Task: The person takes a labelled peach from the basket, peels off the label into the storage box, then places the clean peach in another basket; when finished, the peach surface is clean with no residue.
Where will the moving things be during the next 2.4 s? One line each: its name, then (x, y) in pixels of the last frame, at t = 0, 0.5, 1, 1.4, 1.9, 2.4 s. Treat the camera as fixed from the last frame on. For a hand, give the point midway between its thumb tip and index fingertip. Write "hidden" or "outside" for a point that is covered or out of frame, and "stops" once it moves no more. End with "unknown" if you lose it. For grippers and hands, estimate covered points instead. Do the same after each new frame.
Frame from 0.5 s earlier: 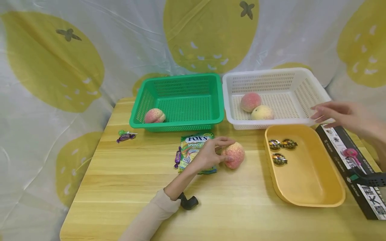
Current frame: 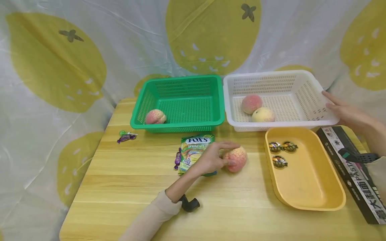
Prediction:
pink and yellow peach: (236, 159) (244, 140) (250, 106) (253, 109) (255, 115) (253, 115)
left hand: (233, 155) (239, 136) (247, 101) (250, 106) (252, 112) (253, 108)

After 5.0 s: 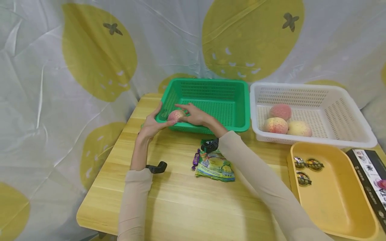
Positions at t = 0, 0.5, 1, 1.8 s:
pink and yellow peach: (177, 116) (179, 117) (183, 114) (235, 129)
right hand: (171, 113) (174, 114) (176, 112) (231, 121)

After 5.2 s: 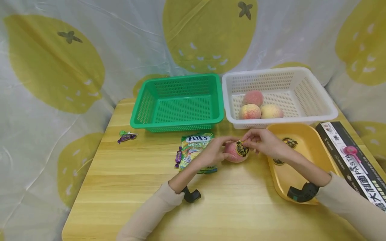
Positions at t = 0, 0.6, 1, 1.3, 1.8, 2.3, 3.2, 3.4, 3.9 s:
pink and yellow peach: (236, 151) (235, 150) (235, 151) (236, 150) (236, 151) (236, 150) (231, 96) (241, 92) (245, 92)
black and gold label: (242, 149) (241, 147) (290, 144) (298, 155) (297, 159) (294, 161) stops
left hand: (234, 148) (232, 148) (232, 148) (232, 148) (232, 148) (232, 148) (227, 93) (237, 88) (243, 89)
right hand: (240, 145) (242, 143) (283, 136) (289, 147) (286, 152) (306, 122) (323, 99) stops

